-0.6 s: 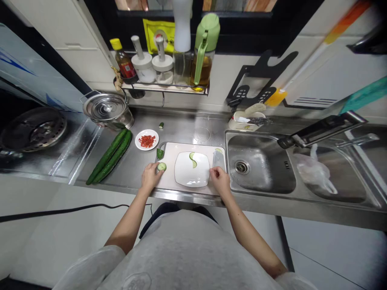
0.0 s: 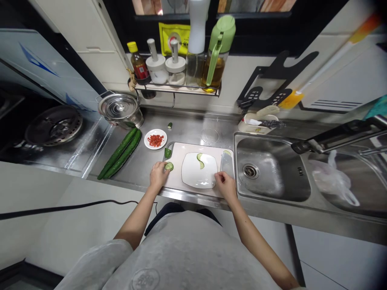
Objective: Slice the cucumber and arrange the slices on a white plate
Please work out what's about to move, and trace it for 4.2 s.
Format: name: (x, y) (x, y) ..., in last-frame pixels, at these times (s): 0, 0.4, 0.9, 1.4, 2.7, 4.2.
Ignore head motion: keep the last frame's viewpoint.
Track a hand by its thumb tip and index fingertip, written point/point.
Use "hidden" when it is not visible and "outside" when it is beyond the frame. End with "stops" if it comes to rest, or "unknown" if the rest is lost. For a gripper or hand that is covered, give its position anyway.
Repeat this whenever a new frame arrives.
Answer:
thin cucumber slice: (169, 166) (174, 168) (190, 174) (195, 175) (196, 177) (200, 171)
left hand: (168, 169)/(167, 163) (173, 168)/(172, 166) (188, 174)/(186, 171) (190, 170)/(193, 176) (197, 178)/(195, 170) (201, 166)/(200, 166)
right hand: (216, 174)/(216, 178) (211, 173)/(210, 177) (197, 173)/(196, 171) (199, 174)/(198, 175) (208, 170)/(207, 168) (203, 166)/(202, 168)

